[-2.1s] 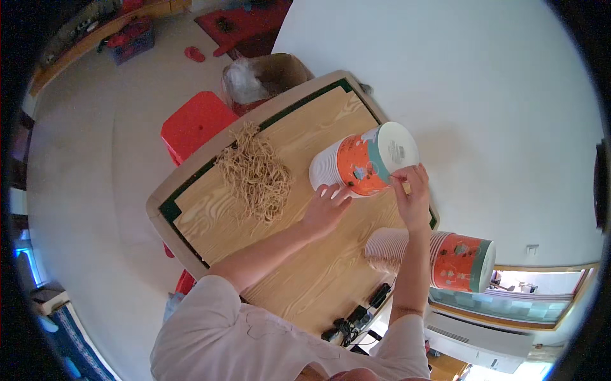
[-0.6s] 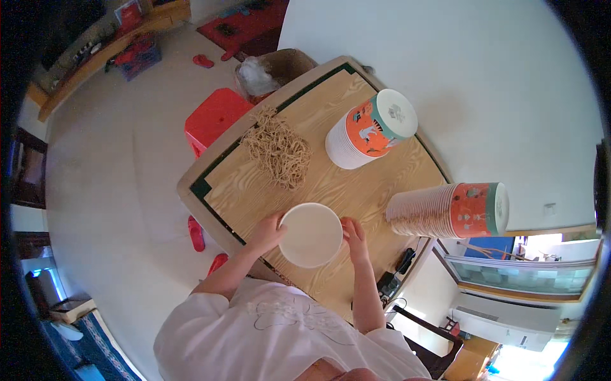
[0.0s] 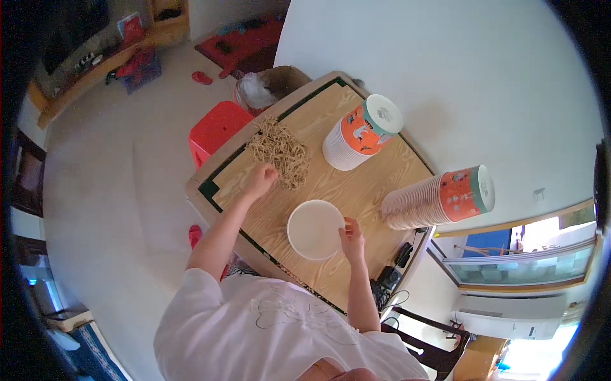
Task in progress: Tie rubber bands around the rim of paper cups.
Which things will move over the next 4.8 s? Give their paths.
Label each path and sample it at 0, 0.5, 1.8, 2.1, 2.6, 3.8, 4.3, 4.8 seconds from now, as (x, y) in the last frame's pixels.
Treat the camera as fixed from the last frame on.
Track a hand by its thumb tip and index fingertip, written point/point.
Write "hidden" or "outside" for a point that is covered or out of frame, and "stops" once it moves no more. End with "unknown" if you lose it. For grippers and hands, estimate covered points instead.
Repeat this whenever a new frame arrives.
piece of tan string: (274, 172) (355, 115) (331, 226) (327, 223) (332, 227) (340, 246) stops
left hand: (274, 173)/(273, 170) (346, 128)/(344, 130) (287, 205)/(287, 200) (324, 224)/(326, 221) (331, 232)/(332, 231) (332, 245)/(331, 243) stops
right hand: (342, 230)/(347, 221) (352, 227)/(356, 218) (343, 223)/(342, 221) (325, 226)/(326, 224) (337, 229)/(336, 226) (344, 251)/(344, 245) stops

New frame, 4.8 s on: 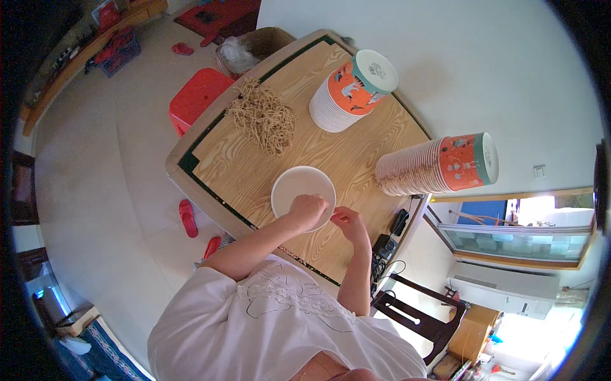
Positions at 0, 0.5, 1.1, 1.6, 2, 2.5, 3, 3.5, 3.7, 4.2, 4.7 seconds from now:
orange and teal paper cup with white interior: (304, 197) (304, 197) (304, 197) (304, 197) (304, 197) (304, 197) (304, 197) (293, 211) (313, 240) stops
piece of tan string: (329, 213) (330, 213) (330, 213) (329, 212) (329, 213) (329, 212) (329, 213) (329, 198) (320, 201) (320, 198) (320, 195)
left hand: (321, 211)/(318, 213) (324, 213)/(322, 213) (324, 210)/(322, 208) (322, 208)/(321, 206) (321, 208)/(320, 206) (323, 210)/(321, 208) (322, 210)/(321, 209) (322, 192)/(321, 191) (308, 202)/(306, 198) (319, 196)/(316, 196) (321, 199)/(315, 197)
right hand: (333, 220)/(332, 212) (333, 219)/(333, 211) (333, 219)/(333, 211) (333, 218)/(333, 211) (333, 219)/(333, 213) (332, 218)/(333, 211) (331, 217)/(331, 215) (339, 199)/(339, 199) (330, 196)/(330, 196) (331, 191)/(329, 193) (325, 187)/(325, 199)

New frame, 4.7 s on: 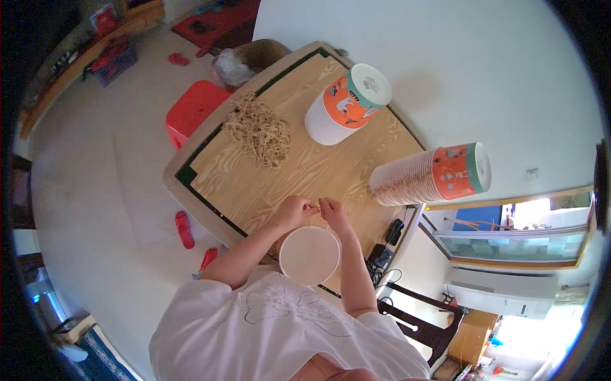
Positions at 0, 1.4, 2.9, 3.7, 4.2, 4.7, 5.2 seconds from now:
piece of tan string: (316, 207) (310, 221) (313, 218) (307, 218) (310, 218) (312, 219) (307, 217)
left hand: (317, 211)/(311, 209) (308, 225)/(308, 224) (311, 217)/(313, 217) (303, 213)/(302, 213) (310, 217)/(310, 214) (307, 218)/(309, 216) (301, 207)/(302, 206)
right hand: (320, 199)/(320, 210) (315, 219)/(316, 221) (316, 218)/(318, 215) (310, 221)/(311, 218) (313, 221)/(315, 217) (314, 221)/(317, 217) (311, 217)/(313, 215)

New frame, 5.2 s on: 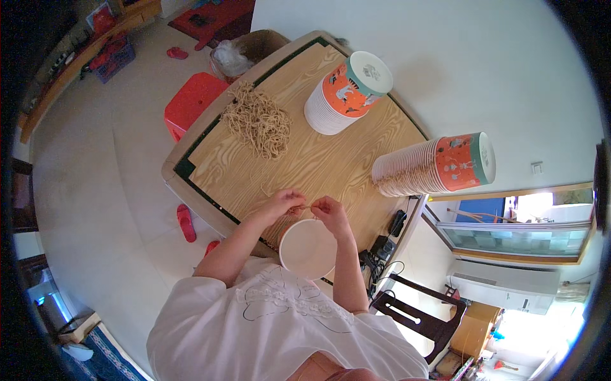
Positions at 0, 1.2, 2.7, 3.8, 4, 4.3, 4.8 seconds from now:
piece of tan string: (308, 209) (310, 209) (312, 213) (314, 215) (314, 215) (316, 215) (318, 217)
left hand: (302, 198)/(303, 197) (306, 204)/(306, 206) (300, 213)/(300, 210) (309, 215)/(309, 212) stops
right hand: (313, 209)/(314, 207) (314, 207)/(315, 207) (317, 213)/(317, 218) (319, 219)/(315, 217) (323, 217)/(317, 214) (325, 218)/(320, 216) (335, 224)/(329, 220)

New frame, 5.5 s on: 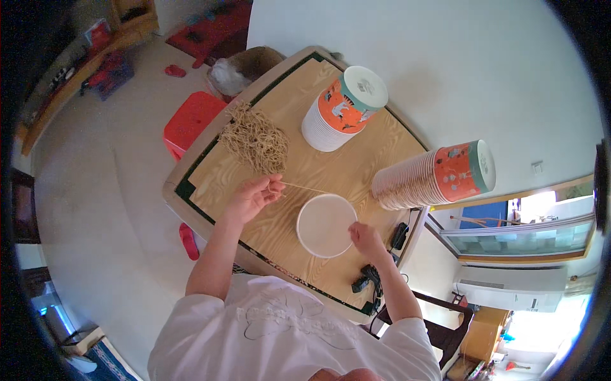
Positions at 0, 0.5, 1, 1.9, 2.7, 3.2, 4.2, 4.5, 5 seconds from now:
orange and teal paper cup with white interior: (327, 226) (288, 249) (279, 256) (297, 238) stops
piece of tan string: (303, 188) (282, 200) (270, 219) (306, 225) (324, 234) stops
left hand: (263, 182)/(275, 177) (280, 196)/(283, 190) (274, 200)/(280, 194) (304, 226)/(304, 225) (320, 238)/(319, 234) stops
right hand: (355, 232)/(355, 229) (339, 209)/(341, 201) (291, 232)/(294, 221) (313, 231)/(313, 225) (328, 239)/(329, 236) (333, 239)/(331, 239) (335, 240)/(332, 238) stops

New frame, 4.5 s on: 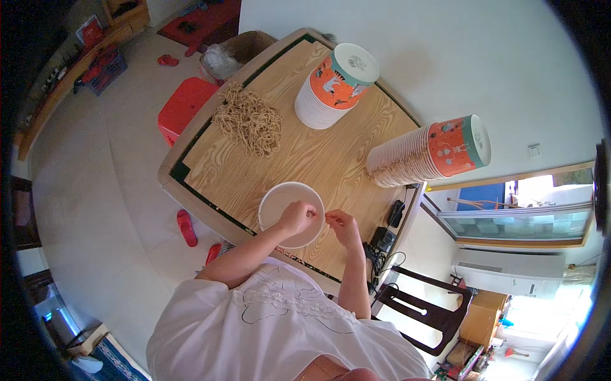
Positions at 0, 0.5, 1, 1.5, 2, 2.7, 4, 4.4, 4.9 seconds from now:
orange and teal paper cup with white interior: (291, 214) (291, 214) (291, 214) (289, 221) (305, 242) (307, 243) (301, 237) (304, 240) (305, 242)
piece of tan string: (321, 215) (321, 215) (321, 214) (323, 202) (312, 204) (315, 200) (312, 203) (307, 203) (306, 204)
left hand: (317, 216)/(315, 214) (317, 217)/(316, 214) (318, 216)/(316, 214) (314, 201)/(315, 198) (312, 207)/(309, 207) (313, 206)/(309, 205) (305, 208)/(303, 204) (302, 205)/(299, 204) (299, 209)/(304, 206)
right hand: (329, 219)/(327, 216) (327, 220)/(326, 215) (326, 219)/(325, 215) (331, 204)/(330, 205) (317, 200)/(316, 200) (319, 192)/(324, 199) (321, 200)/(320, 201) (313, 199)/(312, 198) (308, 198)/(310, 198)

